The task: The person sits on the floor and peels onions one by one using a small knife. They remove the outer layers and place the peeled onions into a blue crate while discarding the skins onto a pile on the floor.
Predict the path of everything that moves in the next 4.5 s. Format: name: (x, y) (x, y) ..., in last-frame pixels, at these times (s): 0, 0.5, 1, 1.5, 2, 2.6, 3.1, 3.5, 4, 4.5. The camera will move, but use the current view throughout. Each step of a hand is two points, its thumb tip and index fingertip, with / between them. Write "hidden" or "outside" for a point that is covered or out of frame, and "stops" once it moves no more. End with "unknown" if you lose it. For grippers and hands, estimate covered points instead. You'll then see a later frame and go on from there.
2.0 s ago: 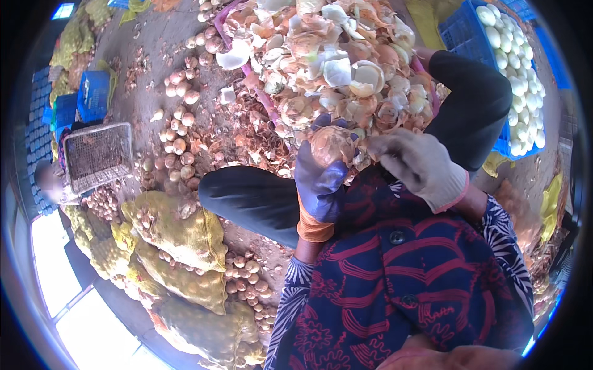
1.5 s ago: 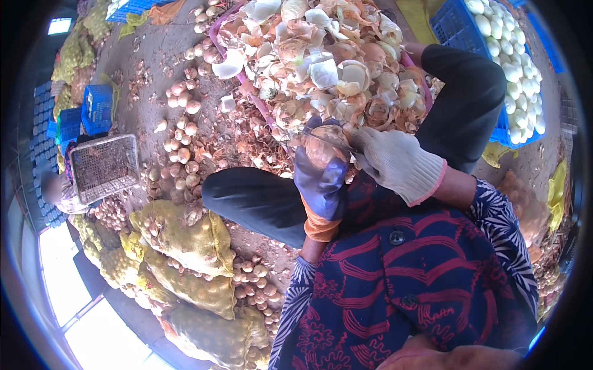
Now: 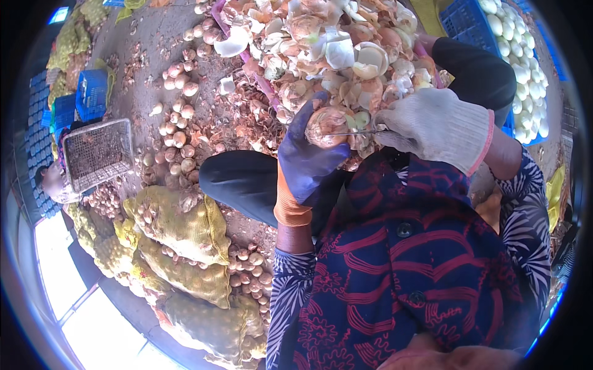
small knife: (357, 132) (383, 128) (354, 136) (353, 130) (378, 119) (353, 115) (335, 108) (330, 63) (335, 123) (354, 95)
onion: (328, 128) (306, 138) (309, 131) (314, 130) (340, 145) (339, 140) (343, 145) (335, 140) (354, 138) (368, 123)
left hand: (349, 145)/(318, 101) (317, 142)/(293, 110) (328, 139)/(297, 112) (335, 134)/(305, 115) (360, 161)/(338, 123) (341, 148)/(331, 116) (349, 163)/(351, 154) (342, 152)/(322, 111) (353, 154)/(347, 116) (348, 140)/(334, 104)
right hand: (385, 137)/(383, 119) (406, 134)/(404, 124) (388, 146)/(382, 126) (386, 146)/(378, 123) (402, 123)/(409, 122) (356, 133)/(349, 115) (342, 128)/(338, 113) (346, 116)/(348, 88) (366, 151)/(354, 120) (371, 136)/(367, 95)

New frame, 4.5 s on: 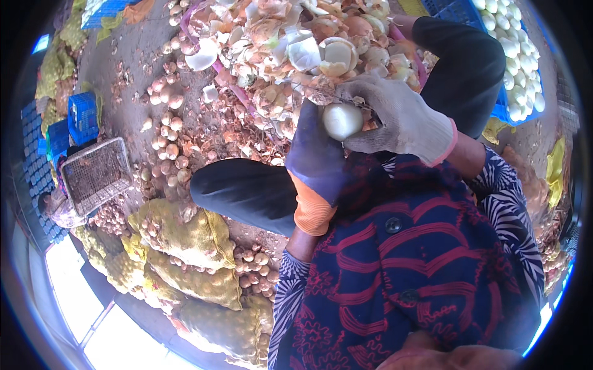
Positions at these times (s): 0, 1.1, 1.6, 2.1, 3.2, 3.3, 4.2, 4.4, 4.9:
small knife: (324, 93) hidden (523, 41) (435, 13) hidden hidden (296, 91) (299, 138) (264, 144)
onion: (342, 121) (541, 57) (511, 24) hidden hidden hidden hidden hidden hidden
onion: hidden hidden hidden hidden (222, 180) (222, 180) (227, 191) (189, 203) (247, 158)
left hand: (327, 139)/(308, 104) (286, 53)/(265, 24) unknown
right hand: (347, 134)/(338, 91) (543, 53)/(538, 54) (513, 18)/(516, 23) (453, 42)/(448, 35) (326, 122)/(321, 118) (320, 124)/(316, 124) (316, 126)/(318, 126) (310, 173)/(313, 161) (301, 146)/(281, 128)

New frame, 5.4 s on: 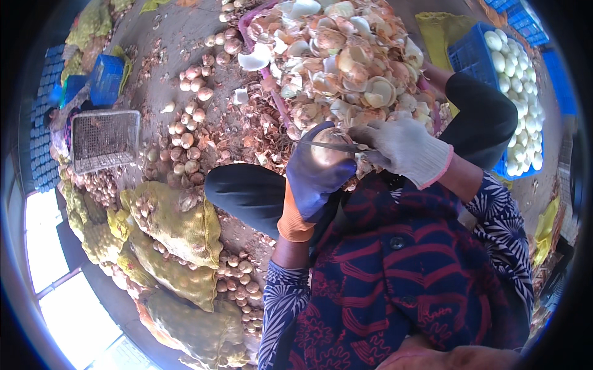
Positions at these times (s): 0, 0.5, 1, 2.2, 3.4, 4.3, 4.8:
small knife: (335, 147) (354, 151) hidden (343, 134) (367, 167) (362, 162) (363, 156)
onion: (332, 149) (357, 157) (374, 155) (349, 150) (347, 166) (327, 156) (332, 160)
left hand: (352, 164)/(329, 128) (372, 165)/(364, 144) (390, 174)/(370, 133) (368, 160)/(339, 125) (365, 188)/(350, 140) (347, 168)/(338, 146) (352, 167)/(331, 139)
right hand: (366, 156)/(352, 134) (383, 158)/(374, 139) (386, 141)/(387, 134) (371, 157)/(368, 138) (397, 168)/(401, 160) (399, 179)/(396, 156) (398, 170)/(397, 156)

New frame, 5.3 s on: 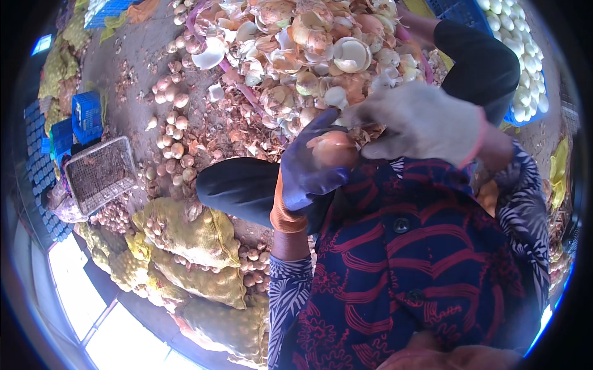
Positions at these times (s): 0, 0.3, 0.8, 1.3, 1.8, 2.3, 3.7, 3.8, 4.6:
small knife: (333, 110) (323, 98) (313, 94) (320, 86) (328, 77) (332, 84) (400, 118) (406, 117) (467, 102)
onion: (335, 152) (333, 140) (328, 131) (330, 134) (331, 140) (340, 147) (326, 134) (323, 127) (378, 70)
left hand: (349, 178)/(335, 120) (343, 156)/(325, 110) (333, 142)/(310, 108) (339, 148)/(315, 110) (350, 144)/(315, 102) (352, 163)/(324, 112) (323, 134)/(317, 103) (307, 131)/(308, 104) (422, 89)/(354, 22)
right hand: (376, 143)/(366, 122) (343, 122)/(335, 106) (345, 123)/(329, 97) (340, 131)/(334, 112) (345, 129)/(339, 107) (346, 126)/(337, 111) (410, 123)/(415, 152) (411, 118)/(415, 152) (474, 152)/(449, 128)

